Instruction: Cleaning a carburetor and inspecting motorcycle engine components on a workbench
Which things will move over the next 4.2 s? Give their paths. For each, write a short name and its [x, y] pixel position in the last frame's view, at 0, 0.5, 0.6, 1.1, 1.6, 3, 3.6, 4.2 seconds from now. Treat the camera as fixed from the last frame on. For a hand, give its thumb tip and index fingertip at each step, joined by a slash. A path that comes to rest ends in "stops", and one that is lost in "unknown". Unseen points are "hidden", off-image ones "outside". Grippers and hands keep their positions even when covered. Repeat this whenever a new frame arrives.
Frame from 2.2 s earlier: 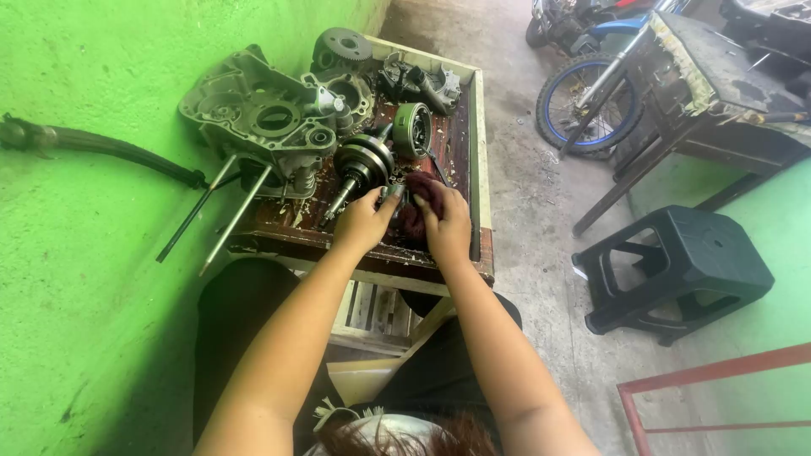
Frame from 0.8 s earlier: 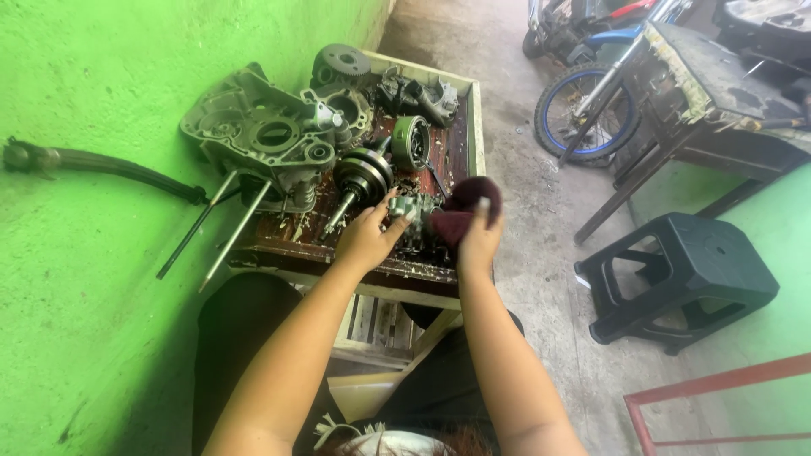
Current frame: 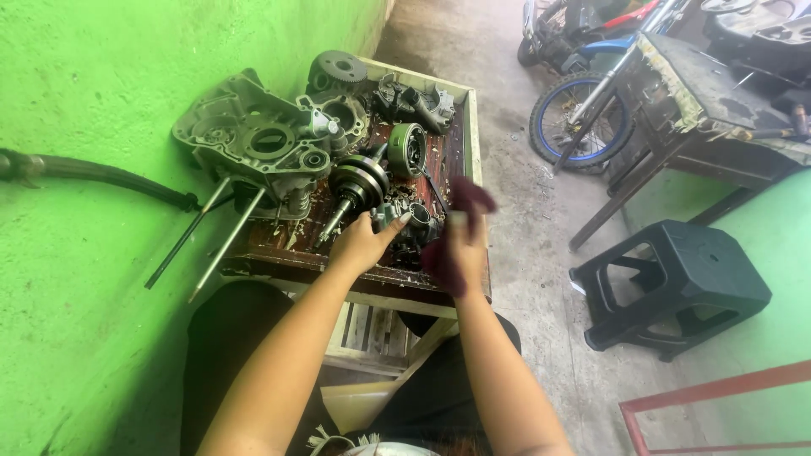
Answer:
maroon cleaning rag: [456, 234] [430, 228] [445, 215] [488, 223] [441, 220] [456, 225] [434, 218] [443, 224]
left hand: [407, 220]/[374, 222] [411, 212]/[374, 195] [413, 217]/[381, 198] [408, 214]/[379, 224] [403, 214]/[376, 230] [405, 225]/[374, 220] stops
right hand: [438, 202]/[460, 187] [417, 236]/[436, 199] [474, 206]/[482, 198] [490, 204]/[505, 190] [443, 219]/[459, 191] [476, 202]/[496, 196] [436, 227]/[440, 207] [453, 227]/[452, 212]

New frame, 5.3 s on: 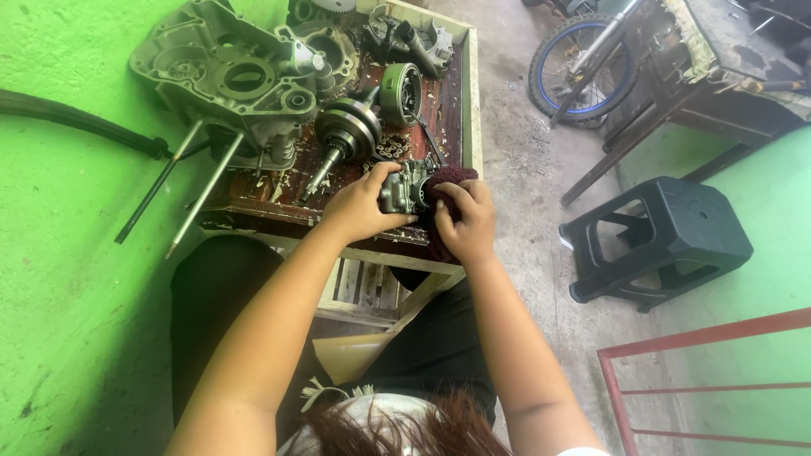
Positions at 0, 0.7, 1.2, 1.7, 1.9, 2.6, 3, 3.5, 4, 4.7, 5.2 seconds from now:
left hand: [411, 220]/[401, 169] [410, 221]/[401, 169] [412, 208]/[398, 170] [406, 207]/[392, 161] [406, 207]/[392, 162] [408, 209]/[398, 160] [408, 210]/[400, 161] [408, 210]/[404, 160] [406, 210]/[406, 163] [414, 208]/[401, 152] [413, 213]/[392, 150]
right hand: [437, 203]/[437, 188] [476, 182]/[474, 173] stops

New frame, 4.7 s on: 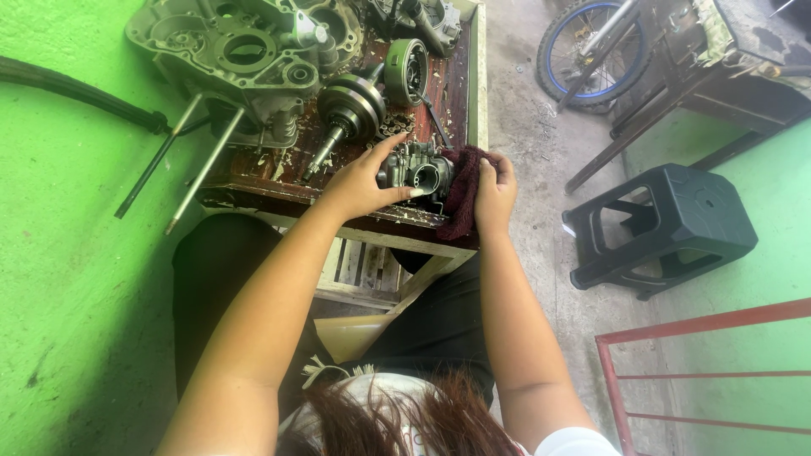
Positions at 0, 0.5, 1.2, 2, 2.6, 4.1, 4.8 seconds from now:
maroon cleaning rag: [463, 190] [462, 190] [462, 190] [448, 193] [450, 212] [424, 234] [443, 234]
left hand: [420, 189]/[408, 132] [419, 195]/[399, 130] [418, 193]/[393, 131] [415, 195]/[398, 144] [415, 193]/[397, 144] [406, 203]/[395, 149] [409, 205]/[393, 150]
right hand: [482, 163]/[480, 157] [481, 163]/[479, 156] [481, 164]/[479, 155] [438, 169]/[443, 152] [451, 221]/[442, 195] [423, 207]/[428, 191] [434, 192]/[434, 183]

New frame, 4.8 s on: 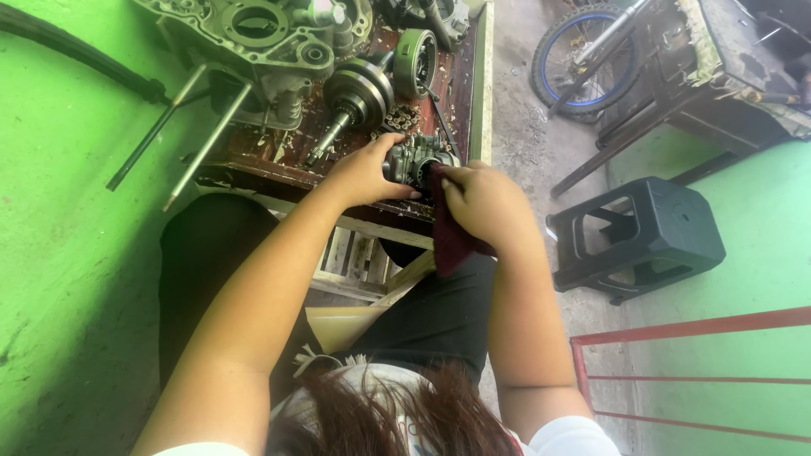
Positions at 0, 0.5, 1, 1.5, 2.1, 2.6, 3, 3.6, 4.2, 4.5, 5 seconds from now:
maroon cleaning rag: [449, 228] [430, 231] [445, 213] [431, 214] [425, 219] [414, 225] [425, 230] [441, 207] [462, 215] [445, 199] [447, 217]
right hand: [444, 186]/[443, 177] [425, 191]/[430, 174] [458, 178]/[460, 154] [426, 209]/[434, 190] [424, 201]/[431, 184] [426, 189]/[435, 171] [425, 204]/[430, 184] [448, 163]/[444, 145] [471, 185]/[464, 164] [458, 166]/[446, 144] [451, 219]/[451, 191]

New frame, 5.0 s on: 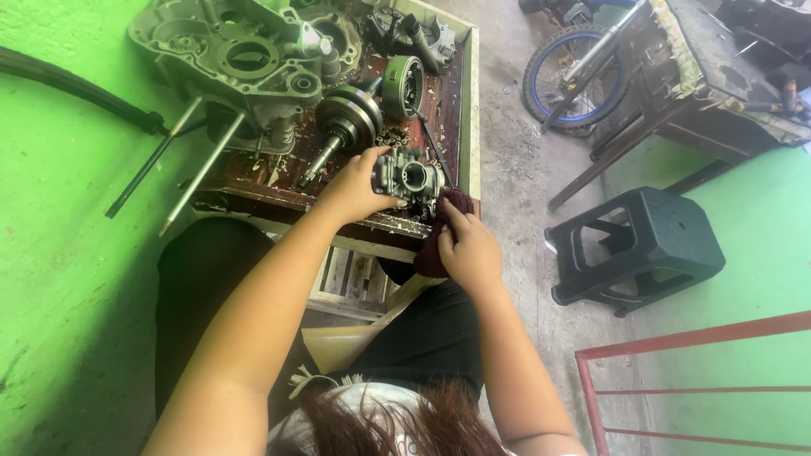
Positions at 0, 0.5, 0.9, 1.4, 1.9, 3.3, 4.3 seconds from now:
maroon cleaning rag: [441, 231] [429, 230] [423, 237] [405, 227] [413, 208] [430, 236] [426, 192]
left hand: [402, 200]/[387, 149] [409, 181]/[373, 165] [409, 176]/[373, 166] [394, 149]/[378, 168] [384, 145]/[382, 172] [379, 195]/[399, 150] [399, 203]/[391, 155]
right hand: [445, 232]/[444, 205] [440, 217]/[445, 183] [420, 209]/[419, 191] [402, 224]/[411, 192] [393, 217]/[393, 183] [422, 209]/[424, 174] [404, 195]/[413, 169]

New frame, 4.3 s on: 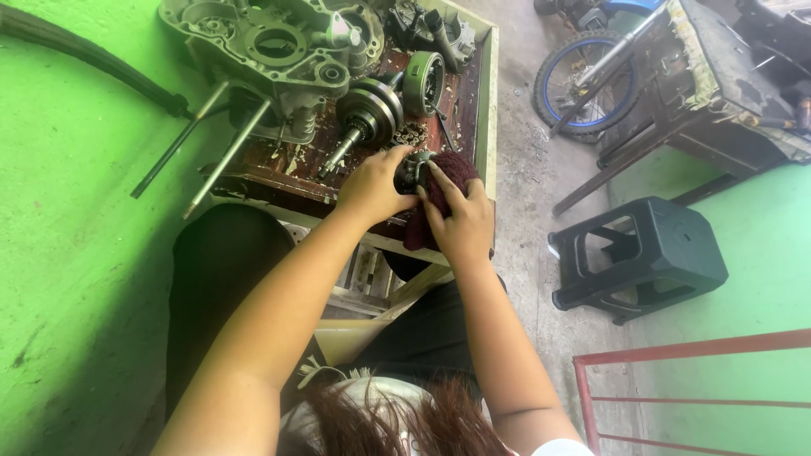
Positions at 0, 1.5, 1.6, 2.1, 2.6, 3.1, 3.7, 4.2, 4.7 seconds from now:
metal carburetor: [414, 174] [428, 181] [428, 180] [430, 186] [423, 193] [424, 185] [421, 191] [423, 186] [418, 180]
maroon cleaning rag: [442, 190] [445, 237] [453, 229] [449, 221] [466, 221] [435, 249] [440, 232] [443, 218] [436, 205]
left hand: [414, 200]/[409, 151] [424, 208]/[407, 166] [426, 209]/[407, 165] [416, 210]/[424, 156] [428, 185]/[419, 151] [428, 177]/[417, 158] [425, 176]/[421, 162] [430, 178]/[409, 164] [419, 166]/[410, 165]
right hand: [420, 192]/[431, 166] [445, 224]/[453, 208] [460, 205]/[469, 187] [471, 185]/[468, 182] [479, 196]/[482, 187] [440, 233]/[436, 215] [424, 234]/[430, 218] [442, 207]/[451, 190] [431, 190]/[440, 176]

